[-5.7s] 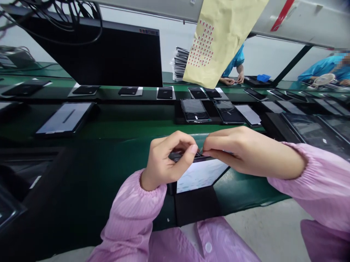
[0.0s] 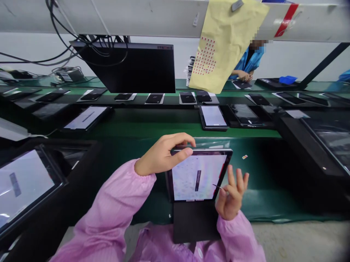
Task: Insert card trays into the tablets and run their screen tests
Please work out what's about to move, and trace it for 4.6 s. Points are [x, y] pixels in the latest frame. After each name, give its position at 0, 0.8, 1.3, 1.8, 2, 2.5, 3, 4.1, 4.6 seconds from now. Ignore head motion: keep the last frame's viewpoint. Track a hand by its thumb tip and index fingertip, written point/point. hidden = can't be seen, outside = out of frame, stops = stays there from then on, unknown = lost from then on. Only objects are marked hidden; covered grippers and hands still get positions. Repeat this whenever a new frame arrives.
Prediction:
black tablet with lit screen: [198, 175] [206, 189] [203, 192] [185, 188] [176, 185] [175, 178] [179, 175] [194, 171] [195, 172]
small thin card tool: [218, 187] [213, 196] [213, 196] hidden hidden hidden hidden hidden hidden
left hand: [190, 150]/[192, 150] [205, 161]/[205, 164] [207, 165]/[210, 167] [191, 170]/[196, 175] [189, 173]/[192, 177] [186, 172]/[189, 175] [180, 170]/[187, 173] [181, 158]/[188, 159] [181, 155]/[187, 157]
right hand: [220, 187]/[218, 194] [209, 197]/[210, 198] [215, 198]/[213, 200] [224, 195]/[217, 198] [208, 180]/[198, 183] [204, 181]/[199, 186] [202, 176]/[198, 185] [199, 163]/[187, 164] [197, 162]/[185, 162]

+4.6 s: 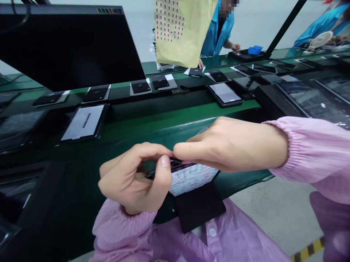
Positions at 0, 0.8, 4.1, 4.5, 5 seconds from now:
black tablet with lit screen: [189, 175] [187, 177] [231, 92] stops
black tablet with lit screen: [84, 122] [84, 122] [193, 168] [183, 156] [200, 156]
small thin card tool: hidden hidden [207, 156] [201, 160] [220, 179]
left hand: [164, 153]/[174, 153] [165, 154]/[173, 156] [157, 157]/[150, 143] [150, 132]/[157, 124] [188, 149]/[192, 134]
right hand: [188, 154]/[173, 158] [189, 154]/[179, 162] [210, 152]/[211, 158] [206, 159]/[204, 164] [223, 181]/[220, 186]

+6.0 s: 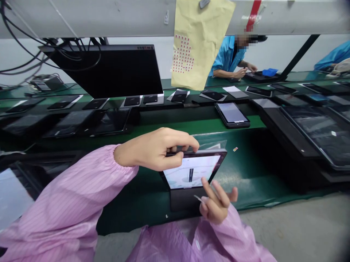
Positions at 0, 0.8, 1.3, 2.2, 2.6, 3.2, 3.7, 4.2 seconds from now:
black tablet with lit screen: [192, 170] [191, 169] [193, 168] [189, 169] [188, 167] [186, 166] [187, 165] [188, 163]
small thin card tool: [199, 199] [203, 179] hidden hidden hidden hidden hidden hidden
left hand: [177, 153]/[195, 155] [194, 146]/[181, 147] [177, 149]/[173, 155] [164, 144]/[163, 153] [165, 142]/[163, 150] [164, 137]/[163, 147] [165, 134]/[162, 145] [165, 133]/[164, 142]
right hand: [201, 204]/[200, 204] [204, 181]/[205, 182] [200, 160]/[198, 165] [179, 146]/[177, 155] [175, 145]/[178, 148] [174, 143]/[179, 147] [173, 140]/[178, 143] [172, 141]/[178, 142]

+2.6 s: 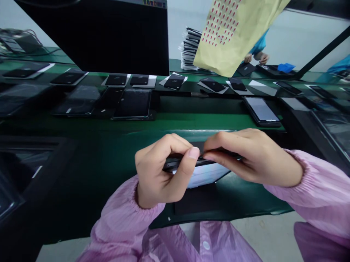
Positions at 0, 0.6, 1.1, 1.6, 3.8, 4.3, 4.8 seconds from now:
black tablet with lit screen: [200, 171] [197, 169] [197, 167] [198, 165] hidden hidden [244, 108]
black tablet with lit screen: [7, 193] [7, 193] [7, 193] [7, 193] [7, 193] outside [177, 187]
left hand: [194, 150]/[191, 163] [193, 143]/[189, 156] [194, 139]/[189, 154] [194, 137]/[191, 150] unknown
right hand: [207, 156]/[212, 161] [207, 153]/[210, 157] [204, 148]/[208, 151] [203, 149]/[207, 149] unknown

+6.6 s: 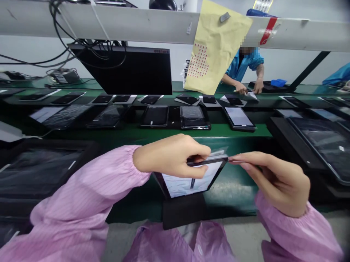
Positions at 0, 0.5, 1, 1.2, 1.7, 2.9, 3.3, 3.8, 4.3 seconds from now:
small thin card tool: [230, 160] [212, 184] [199, 203] [208, 183] [205, 179] hidden hidden hidden hidden
left hand: [201, 167]/[192, 166] [194, 164]/[193, 166] [203, 158]/[192, 155] [205, 152]/[191, 151] [194, 156]/[187, 150] [173, 158]/[175, 160] [172, 158]/[172, 158] [172, 156]/[172, 155] [171, 152]/[173, 153]

